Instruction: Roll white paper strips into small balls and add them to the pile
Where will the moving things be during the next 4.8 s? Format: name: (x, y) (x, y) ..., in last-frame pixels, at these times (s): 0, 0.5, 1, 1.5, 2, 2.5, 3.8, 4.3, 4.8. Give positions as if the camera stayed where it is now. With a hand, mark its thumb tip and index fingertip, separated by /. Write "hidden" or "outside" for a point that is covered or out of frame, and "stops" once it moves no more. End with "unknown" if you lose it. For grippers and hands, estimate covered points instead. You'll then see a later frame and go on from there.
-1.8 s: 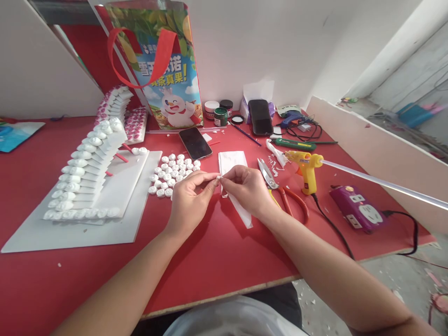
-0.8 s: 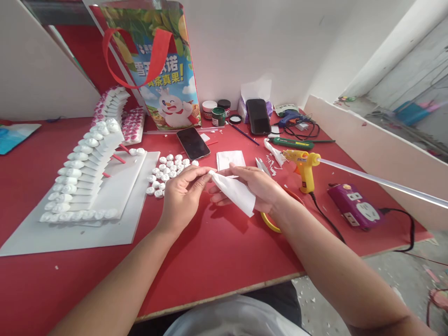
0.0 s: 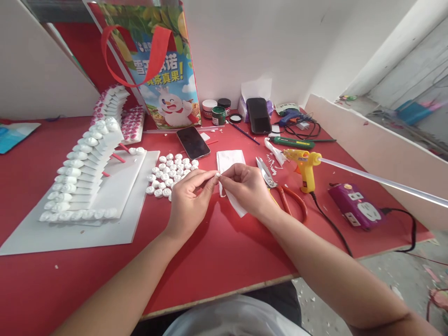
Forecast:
right hand: (219, 179)/(223, 185) (218, 176)/(222, 181) (223, 161)/(219, 180) (214, 176)/(214, 185) (217, 175)/(223, 186) (222, 178)/(219, 183) (215, 174)/(224, 179) (217, 179)/(223, 186) (221, 178)/(222, 184)

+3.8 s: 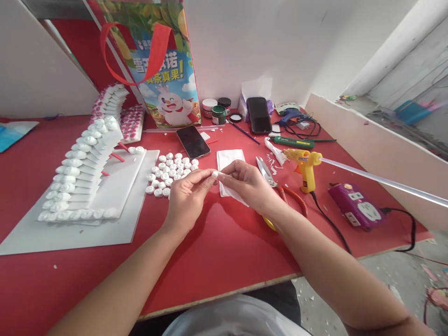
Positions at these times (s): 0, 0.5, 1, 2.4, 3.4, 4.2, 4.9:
white paper strip: (227, 189) (224, 189) (226, 188) (228, 184) (224, 179) (223, 179) (228, 181)
left hand: (217, 177)/(219, 173) (215, 176)/(221, 173) (221, 178)/(223, 174) (216, 175)/(217, 172) (217, 179)/(225, 169) (221, 179)/(230, 172) (214, 174)/(221, 171)
right hand: (215, 174)/(224, 178) (217, 179)/(223, 186) (221, 177)/(222, 183) (226, 155)/(218, 175) (218, 174)/(223, 187) (220, 177)/(220, 188) (229, 153)/(216, 175)

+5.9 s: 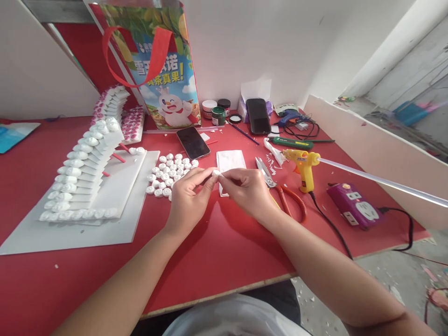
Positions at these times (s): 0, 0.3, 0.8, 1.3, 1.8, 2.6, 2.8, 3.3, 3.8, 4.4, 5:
right hand: (221, 176)/(227, 193) (218, 176)/(223, 193) (221, 176)/(217, 188) (222, 163)/(216, 179) (219, 174)/(223, 183) (218, 177)/(218, 186) (223, 163)/(219, 180) (219, 171)/(217, 180) (217, 176)/(224, 183) (220, 176)/(221, 183) (225, 163)/(216, 175)

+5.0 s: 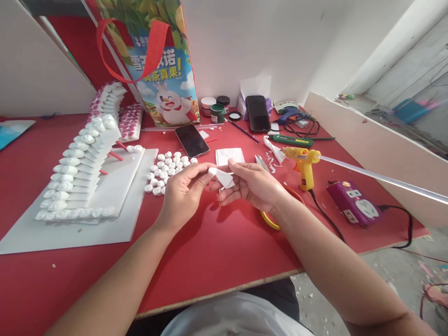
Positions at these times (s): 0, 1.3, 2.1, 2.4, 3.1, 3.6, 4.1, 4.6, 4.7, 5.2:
white paper strip: (222, 176) (217, 174) (219, 174) (215, 174) (218, 171) (215, 169) (215, 174) (216, 175) (217, 176) (212, 177)
left hand: (213, 172)/(218, 168) (216, 176)/(217, 170) (212, 173)/(217, 167) (211, 173)/(218, 168) (216, 174)/(222, 167) (216, 172)/(217, 164) (220, 178)/(218, 167) (215, 177)/(216, 167) (215, 179)/(220, 169) (218, 180)/(219, 171)
right hand: (224, 161)/(215, 173) (222, 177)/(220, 186) (220, 164)/(215, 175) (216, 173)/(214, 179) (221, 176)/(221, 188) (220, 172)/(221, 185) (222, 178)/(222, 191) (219, 164)/(216, 180) (218, 167)/(220, 182) (216, 177)/(219, 185)

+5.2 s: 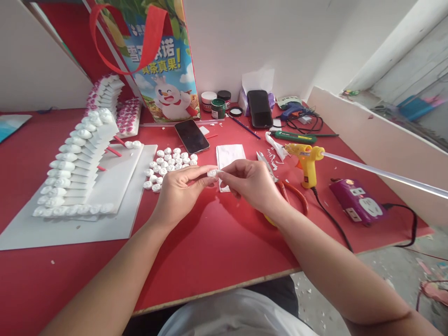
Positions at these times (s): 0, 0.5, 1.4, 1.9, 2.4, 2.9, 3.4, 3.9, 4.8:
white paper strip: (213, 174) (213, 177) (214, 178) (195, 174) (215, 180) (212, 182) (217, 177) stops
yellow hot glue gun: (307, 159) (307, 159) (307, 159) (307, 159) (307, 159) (307, 159) (307, 159) (307, 159) (323, 155)
left hand: (219, 177)/(219, 168) (221, 181)/(219, 176) (221, 179)/(218, 173) (201, 178)/(207, 176) (222, 184)/(216, 179) (219, 184)/(213, 186) (221, 182)/(218, 175) (220, 177)/(218, 176) (219, 178)/(217, 176)
right hand: (216, 174)/(220, 182) (224, 181)/(222, 188) (223, 185)/(216, 186) (225, 166)/(225, 178) (218, 184)/(218, 181) (217, 184)/(218, 187) (215, 176)/(227, 177) (240, 171)/(244, 182) (307, 163)/(314, 170)

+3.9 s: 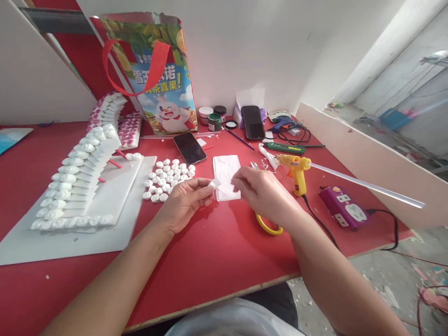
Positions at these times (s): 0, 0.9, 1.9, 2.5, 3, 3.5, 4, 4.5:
yellow hot glue gun: (295, 168) (308, 165) (252, 200) (251, 202) (251, 200) (250, 200) (251, 205) (255, 203)
left hand: (216, 187)/(214, 185) (215, 188)/(213, 185) (221, 193)/(216, 189) (220, 192)/(216, 189) (222, 194)/(217, 190) (223, 195)/(217, 191) (221, 194)/(217, 190) (219, 192)/(215, 190)
right hand: (234, 181)/(239, 191) (296, 172)/(302, 178) (245, 205)/(253, 222) (244, 207)/(256, 224) (244, 206)/(257, 223) (243, 205)/(258, 224) (242, 212)/(261, 230) (246, 210)/(259, 228)

